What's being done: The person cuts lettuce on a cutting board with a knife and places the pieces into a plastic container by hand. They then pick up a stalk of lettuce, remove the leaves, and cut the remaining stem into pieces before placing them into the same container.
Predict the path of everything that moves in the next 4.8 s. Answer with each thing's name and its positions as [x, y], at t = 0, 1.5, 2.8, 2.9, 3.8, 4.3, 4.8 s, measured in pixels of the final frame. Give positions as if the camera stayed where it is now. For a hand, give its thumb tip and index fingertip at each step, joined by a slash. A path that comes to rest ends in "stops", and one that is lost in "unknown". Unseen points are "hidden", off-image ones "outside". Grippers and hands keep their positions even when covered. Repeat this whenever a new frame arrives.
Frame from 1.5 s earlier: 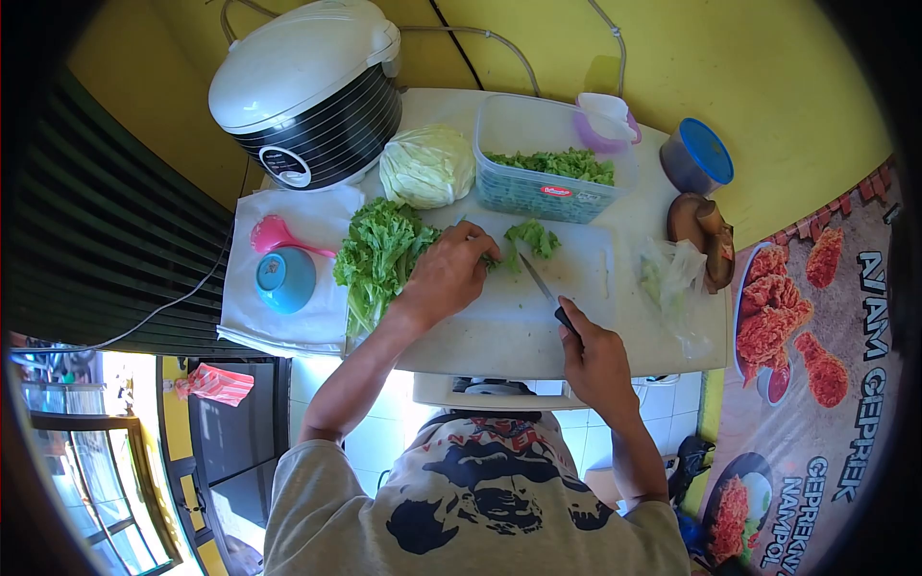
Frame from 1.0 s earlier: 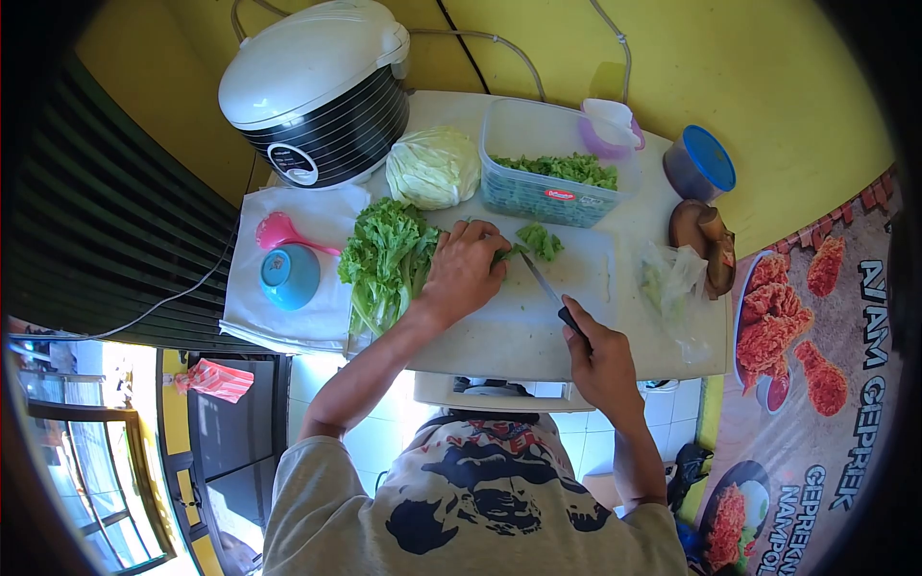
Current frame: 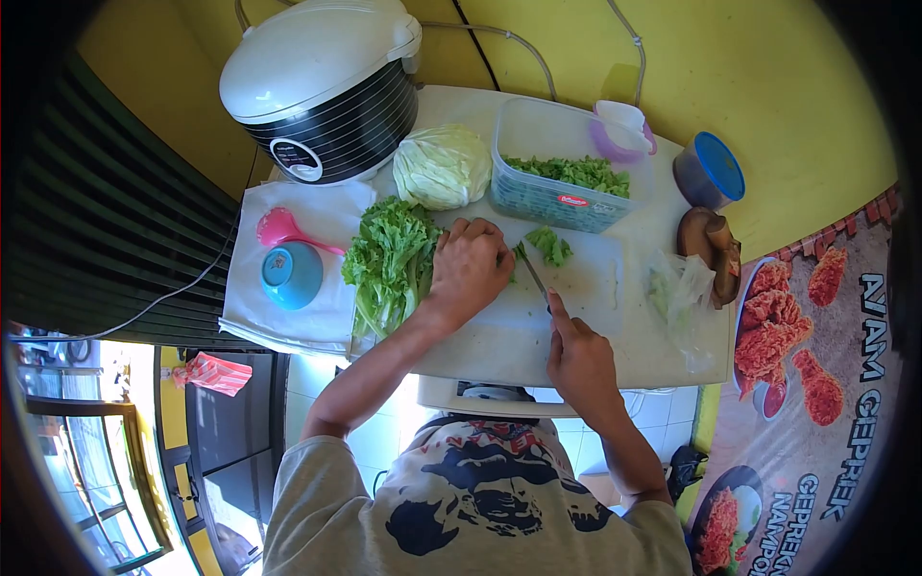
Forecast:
black-handled knife: [542, 287] [534, 290] [540, 296] [541, 299] [553, 307] [555, 312] [541, 300]
green lettuce leaf: [516, 255] [500, 263] [498, 261] [499, 261] [505, 264] stops
left hand: [503, 256]/[496, 256] [503, 294]/[510, 282] [501, 300]/[511, 289] [500, 300]/[509, 288] [509, 309]/[519, 285] [509, 308]/[511, 295] [509, 307]/[511, 295]
right hand: [555, 335]/[553, 289] [545, 339]/[547, 293] [563, 337]/[552, 298] [566, 342]/[554, 302] [574, 346]/[567, 310] [577, 348]/[568, 313] [564, 340]/[555, 302]

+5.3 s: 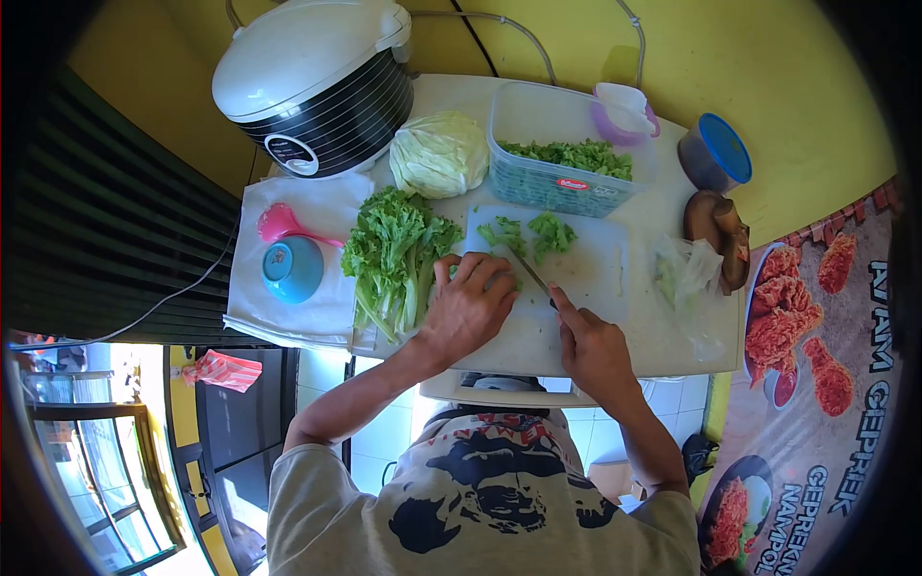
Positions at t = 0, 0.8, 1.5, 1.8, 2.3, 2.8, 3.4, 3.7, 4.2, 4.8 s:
black-handled knife: [540, 284] [529, 288] [512, 292] [510, 292] [502, 284] [538, 285] [558, 281] [573, 285] [577, 281] [579, 278]
left hand: [506, 293]/[512, 276] [489, 235]/[487, 226] [478, 267]/[471, 264] [478, 272]/[471, 268] [475, 270]/[468, 266] [480, 251]/[474, 247] [517, 245]/[516, 231] [506, 278]/[500, 227] [539, 281]/[538, 239] [535, 260]/[547, 241]
right hand: [563, 326]/[554, 282] [548, 332]/[539, 289] [534, 353]/[527, 300] [529, 350]/[522, 298] [526, 342]/[513, 288] [555, 322]/[549, 277] [577, 322]/[573, 283] [589, 328]/[585, 288] [592, 325]/[592, 287] [593, 322]/[594, 284]

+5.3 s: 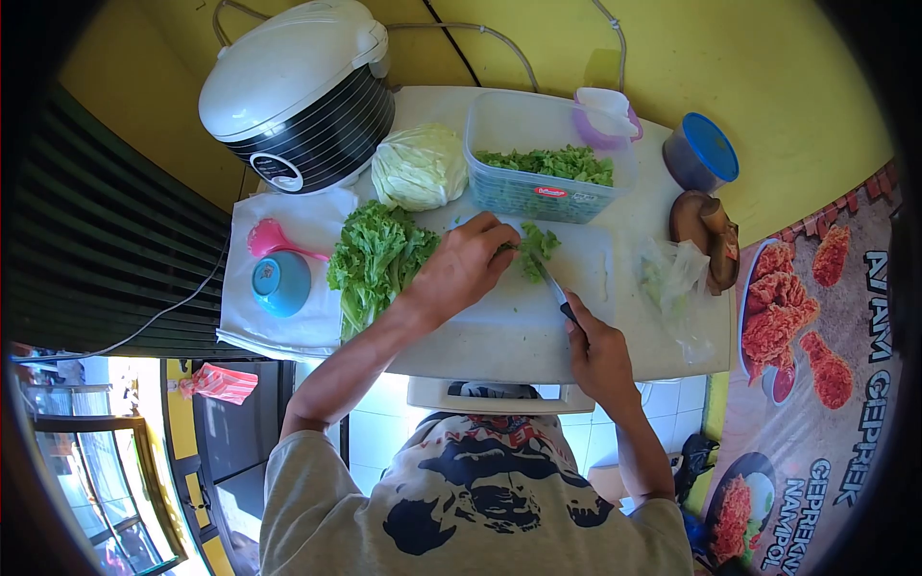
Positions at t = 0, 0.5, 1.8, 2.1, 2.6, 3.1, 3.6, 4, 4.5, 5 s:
black-handled knife: [558, 291] [557, 291] [583, 279] [586, 279] [582, 275] [533, 258] [524, 238] [520, 231] [499, 242] [528, 294]
bunch of chopped lettuce pieces: [524, 248] [525, 151] hidden hidden hidden hidden hidden hidden hidden hidden
leafy lettuce stem piece: hidden hidden [527, 257] [530, 265] [542, 275] [518, 294] [506, 278] [497, 265] stops
left hand: [512, 255]/[515, 242] [517, 148]/[527, 139] [530, 145]/[540, 124] [520, 247]/[518, 234] [541, 278]/[534, 265] [514, 306]/[524, 234] [488, 280]/[489, 264] [490, 279]/[492, 243] [486, 283]/[486, 275] [482, 287]/[489, 269]
right hand: [571, 328]/[568, 291] [573, 329]/[569, 290] [590, 321]/[593, 286] [592, 317]/[595, 290] [576, 308]/[583, 301] [523, 298]/[542, 282] [518, 278]/[523, 259] [512, 270]/[520, 253] [509, 260]/[511, 238] [551, 330]/[539, 297]

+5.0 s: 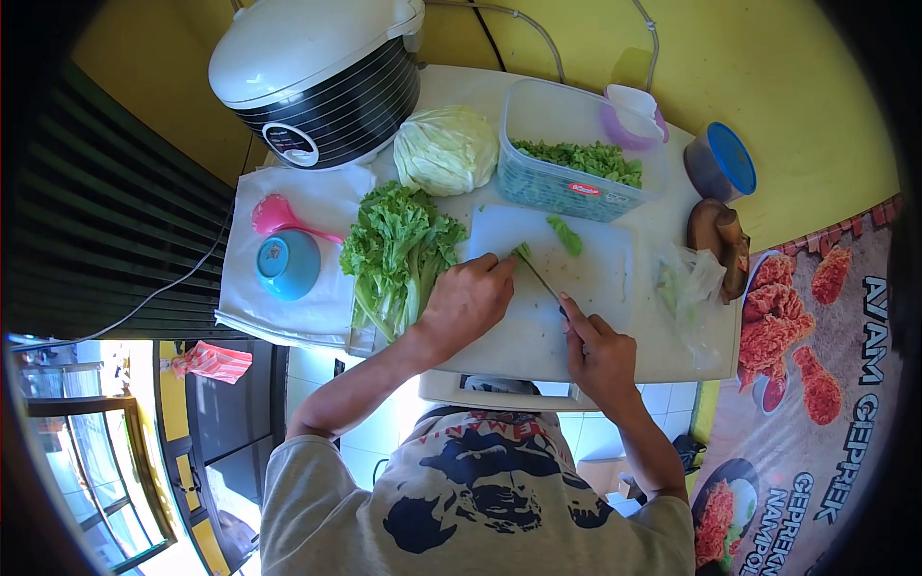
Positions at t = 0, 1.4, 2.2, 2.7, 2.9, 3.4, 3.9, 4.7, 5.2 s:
black-handled knife: [550, 291] [545, 297] [551, 283] [535, 300] [535, 302] [523, 289] [544, 287] [577, 273] [576, 272]
leafy lettuce stem piece: [519, 253] [507, 259] [500, 265] [499, 268] [498, 267] [495, 265] [525, 250] [544, 201] [559, 159]
left hand: [505, 281]/[513, 262] [497, 290]/[506, 271] [496, 290]/[505, 269] [497, 290]/[494, 266] [493, 295]/[496, 272] [490, 292]/[496, 274] [490, 273]/[491, 266] [526, 265]/[529, 253] [556, 170]/[562, 152]
right hand: [570, 328]/[562, 295] [564, 330]/[558, 297] [568, 319]/[564, 286] [556, 336]/[550, 302] [556, 339]/[549, 305] [545, 321]/[536, 290] [563, 325]/[559, 290] [587, 306]/[585, 272] [585, 308]/[585, 272]

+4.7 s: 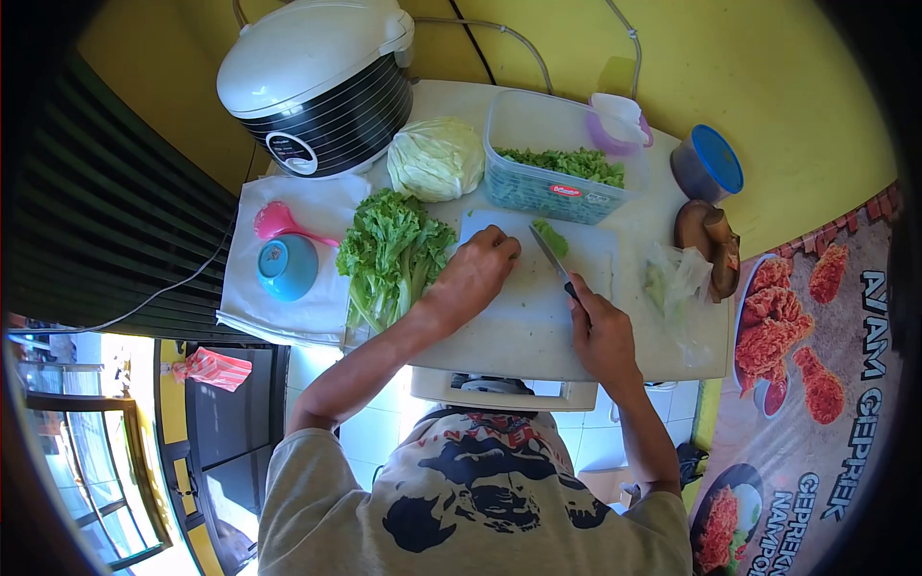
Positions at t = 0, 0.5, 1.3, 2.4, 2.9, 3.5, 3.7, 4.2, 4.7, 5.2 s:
black-handled knife: [562, 272] [561, 272] [593, 272] [531, 291] [526, 285] [523, 281] [535, 277] [520, 294] [508, 280] [515, 288]
leafy lettuce stem piece: [525, 201] [536, 159] hidden hidden hidden hidden hidden hidden hidden hidden
light green lettuce stem piece: [552, 239] [552, 239] [562, 248] [491, 259] [494, 253] [492, 252] [489, 259] stops
left hand: [512, 265]/[515, 254] [533, 171]/[538, 153] [560, 250]/[551, 234] [491, 268]/[488, 253] [480, 273]/[489, 259] [474, 278]/[491, 257] [471, 286]/[490, 263] [467, 289]/[486, 263] [468, 289]/[484, 262] [466, 287]/[476, 256]
right hand: [573, 304]/[570, 271] [571, 306]/[570, 271] [602, 309]/[604, 275] [548, 339]/[541, 294] [550, 333]/[538, 292] [547, 325]/[535, 287] [555, 320]/[547, 282] [541, 338]/[532, 298] [527, 328]/[518, 284] [534, 334]/[528, 294]

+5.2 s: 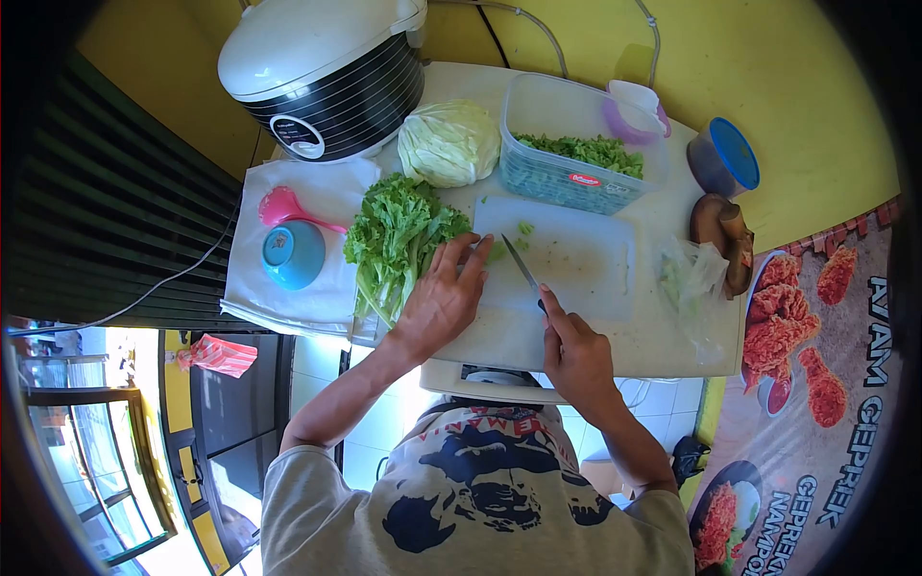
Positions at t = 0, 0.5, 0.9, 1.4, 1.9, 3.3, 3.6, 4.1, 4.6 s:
black-handled knife: [530, 279] [515, 283] [513, 279] [555, 258] [532, 270] [576, 255] stops
left hand: [479, 277]/[490, 245] [468, 285]/[485, 255] [472, 283]/[484, 254] [477, 274]/[489, 251] [482, 270]/[485, 256] [509, 245]/[514, 234] [545, 137]/[549, 122] [493, 123]/[496, 107] [376, 276]/[346, 278]
right hand: [548, 327]/[543, 286] [536, 335]/[529, 290] [533, 330]/[524, 286] [567, 303]/[563, 264] [551, 315]/[543, 274] [588, 293]/[585, 254] [588, 292]/[584, 253] [586, 293]/[583, 254] [581, 291]/[584, 267]

